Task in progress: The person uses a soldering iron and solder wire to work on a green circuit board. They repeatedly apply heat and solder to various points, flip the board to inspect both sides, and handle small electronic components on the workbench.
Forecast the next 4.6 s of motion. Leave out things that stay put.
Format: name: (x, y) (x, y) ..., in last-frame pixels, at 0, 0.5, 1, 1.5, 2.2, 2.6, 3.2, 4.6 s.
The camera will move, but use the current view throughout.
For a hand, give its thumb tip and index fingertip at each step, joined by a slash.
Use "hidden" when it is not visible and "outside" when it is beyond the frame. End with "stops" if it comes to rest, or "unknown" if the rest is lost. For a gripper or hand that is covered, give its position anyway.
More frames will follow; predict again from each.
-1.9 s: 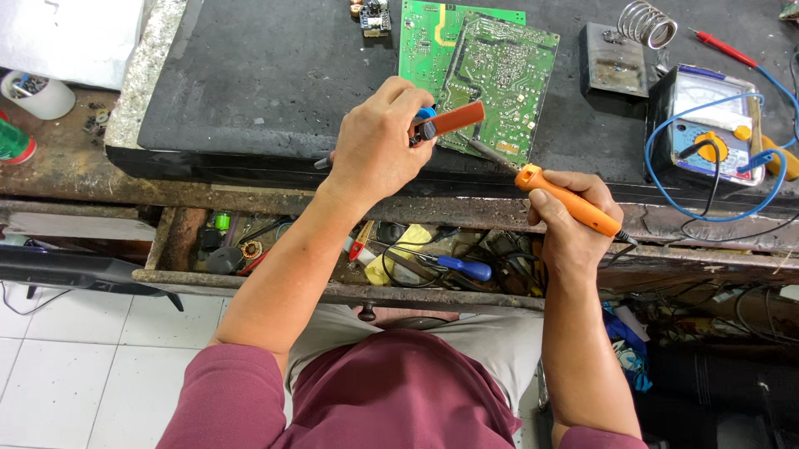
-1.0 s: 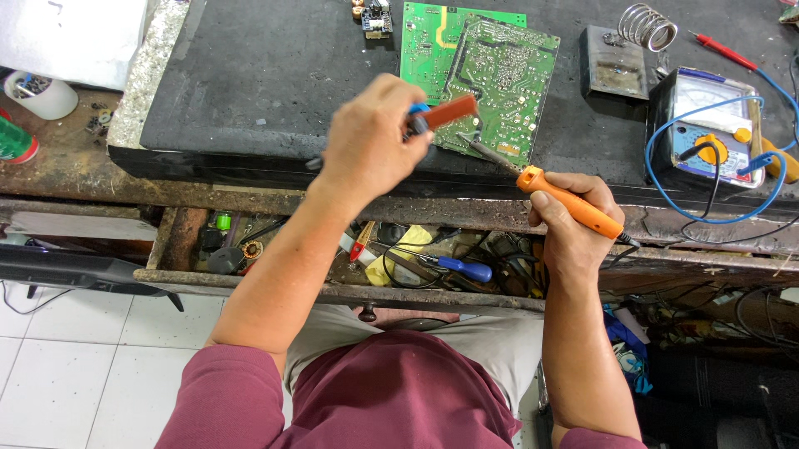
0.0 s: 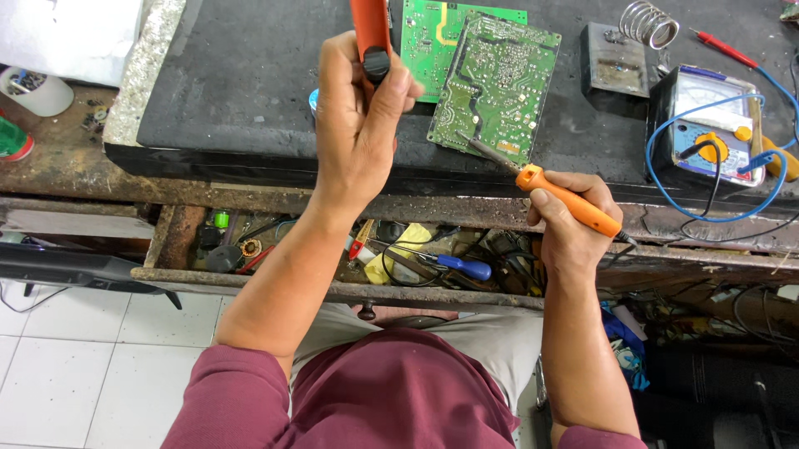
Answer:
orange soldering iron: (539, 181) (543, 178) (546, 175) (545, 174) (545, 172) (622, 180) (550, 179) (553, 159)
red and black desoldering pump: (376, 65) (415, 36) (419, 32) (421, 33) (435, 24) (512, 53) (395, 124) (402, 123)
left hand: (399, 75)/(389, 61) (438, 43)/(435, 25) (442, 38)/(441, 21) (442, 42)/(445, 24) (457, 28)/(459, 14) (521, 87)/(523, 88) (400, 96)/(419, 98) (431, 124)/(430, 116)
right hand: (537, 191)/(549, 181) (544, 184)/(554, 178) (548, 181)/(556, 175) (547, 180)/(554, 173) (546, 176)/(553, 172) (630, 193)/(637, 190) (552, 183)/(564, 174) (556, 161)/(564, 152)

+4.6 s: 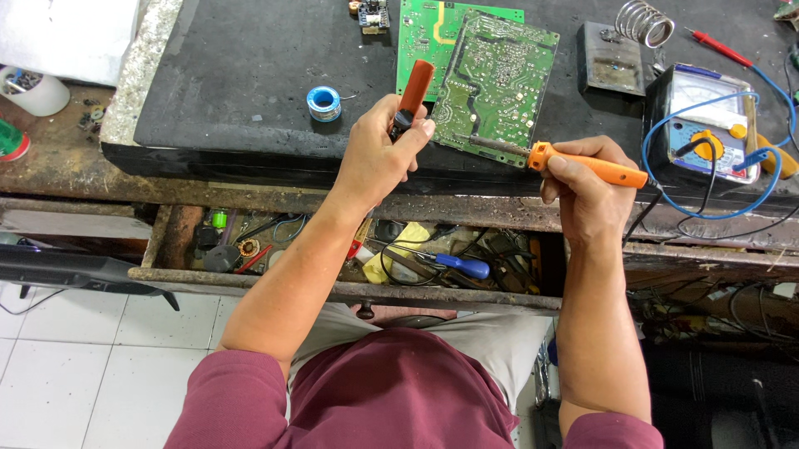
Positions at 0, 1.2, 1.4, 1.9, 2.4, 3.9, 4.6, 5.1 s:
orange soldering iron: (551, 158) (548, 162) (549, 163) (545, 164) (541, 176) (609, 160) (537, 134) (589, 98)
red and black desoldering pump: (401, 123) (411, 49) (423, 48) (424, 52) (422, 55) (441, 27) (312, 64) (307, 84)
dark green circuit board: (493, 89) (493, 89) (493, 89) (493, 89) (493, 89) (493, 89) (505, 88) (521, 63)
left hand: (429, 124)/(428, 116) (442, 62)/(444, 44) (448, 60)/(450, 45) (449, 64)/(450, 51) (448, 65)/(449, 54) (463, 75)/(461, 57) (336, 50)/(322, 22) (486, 122)/(459, 46)
right hand: (554, 161)/(562, 151) (554, 160)/(560, 163) (554, 164)/(558, 165) (549, 169)/(556, 167) (540, 190)/(551, 174) (602, 178)/(625, 152) (502, 163)/(523, 139) (542, 123)/(576, 99)

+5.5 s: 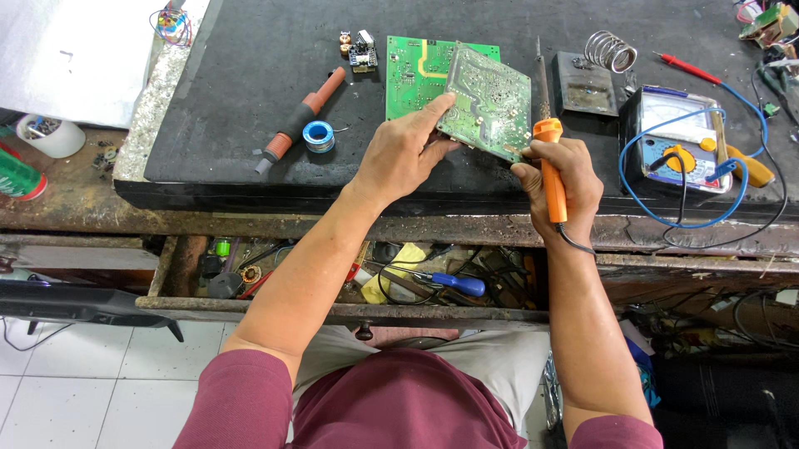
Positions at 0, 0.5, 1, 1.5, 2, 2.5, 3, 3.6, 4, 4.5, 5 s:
orange soldering iron: (548, 140) (538, 152) (508, 157) (503, 159) (528, 155) (527, 156) (522, 165) (532, 164) (543, 162) (532, 169) (534, 169)
dark green circuit board: (487, 104) (486, 102) (489, 103) (493, 103) (500, 103) (498, 105) (501, 107) (504, 107) (505, 109) (494, 119) (493, 114)
small black capacitor: hidden hidden hidden hidden hidden hidden hidden (445, 179) (432, 146) (413, 144) hidden
left hand: (456, 144)/(454, 96) (449, 134)/(432, 113) (457, 123)/(449, 110) (452, 122)/(444, 118) (461, 120)/(459, 109) (452, 129)/(458, 133) (461, 134)/(470, 146) (467, 138)/(469, 145) (428, 145)/(437, 143) (405, 141)/(416, 135) (362, 67)/(364, 80)
right hand: (512, 164)/(535, 144) (501, 172)/(523, 155) (479, 174)/(492, 158) (473, 176)/(486, 161) (495, 174)/(515, 159) (491, 176)/(514, 161) (491, 181)/(506, 168) (499, 179)/(519, 166) (508, 178)/(529, 164) (500, 188)/(520, 172) (499, 188)/(520, 174)

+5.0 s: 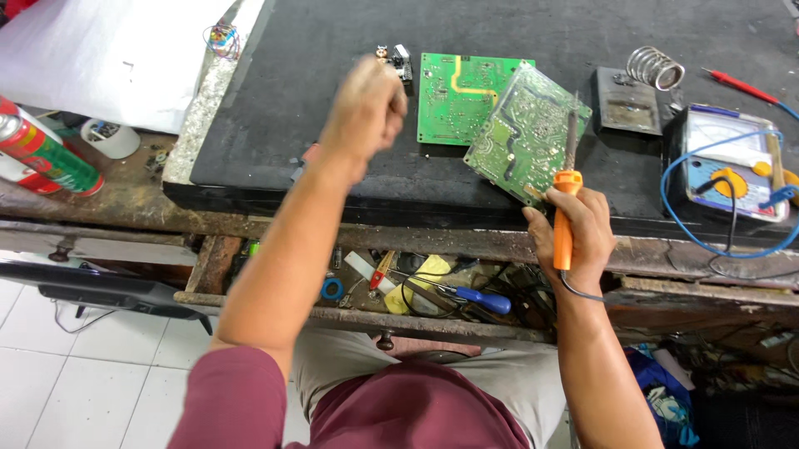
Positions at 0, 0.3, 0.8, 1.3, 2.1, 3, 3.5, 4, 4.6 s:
orange soldering iron: (567, 190) (566, 190) (565, 191) (572, 191) (561, 200) (570, 198) (562, 199) (558, 201) (551, 199)
left hand: (397, 84)/(398, 97) (352, 50)/(366, 53) (372, 56)/(380, 49) (447, 154)/(452, 153) (475, 166)/(481, 143) (464, 168)/(465, 158) stops
right hand: (529, 207)/(553, 194) (528, 208)/(553, 195) (526, 208)/(551, 195) (531, 204)/(555, 193) (529, 211)/(543, 199) (573, 197)/(586, 192) (562, 202)/(582, 196) (547, 220)/(569, 198) (540, 219)/(552, 201)

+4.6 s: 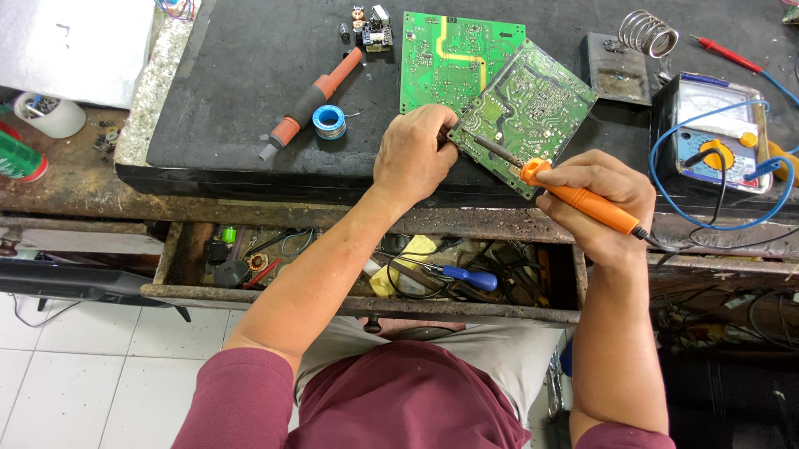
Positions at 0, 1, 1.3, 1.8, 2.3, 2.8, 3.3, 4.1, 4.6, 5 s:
orange soldering iron: (544, 176) (549, 180) (557, 176) (581, 170) (566, 169) (553, 172) (549, 173) (564, 163) (555, 167) (545, 175)
dark green circuit board: (523, 116) (521, 120) (522, 115) (538, 110) (541, 120) stops
left hand: (449, 141)/(449, 131) (443, 151)/(445, 140) (450, 142)/(452, 132) (474, 116)/(475, 98) (466, 96)/(473, 90) (467, 83)/(468, 96) stops
right hand: (532, 197)/(545, 179) (540, 198)/(550, 183) (548, 197)/(560, 178) (567, 197)/(589, 168) (550, 193)/(577, 167) (540, 192)/(562, 177) (535, 192)/(555, 179) (559, 183)/(579, 157) (544, 189)/(568, 166) (526, 195)/(548, 181)

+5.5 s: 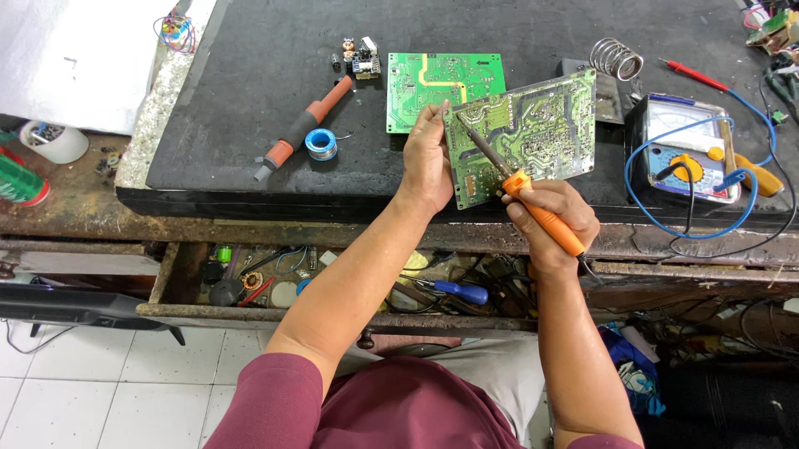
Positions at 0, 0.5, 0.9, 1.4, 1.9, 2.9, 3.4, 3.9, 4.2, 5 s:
left hand: (443, 106)/(445, 119) (442, 102)/(448, 114) (444, 104)/(451, 115) (443, 104)/(449, 113) (437, 101)/(461, 105) (443, 100)/(451, 115) (446, 102)/(452, 95) (442, 102)/(457, 99) (442, 102)/(457, 102) (433, 104)/(451, 103)
right hand: (508, 206)/(525, 194) (500, 207)/(516, 195) (501, 211)/(516, 200) (501, 210)/(516, 201) (499, 212)/(511, 204) (501, 213)/(513, 204) (502, 213)/(516, 203) (501, 216)/(517, 205) (501, 213)/(516, 201) (505, 211)/(519, 197)

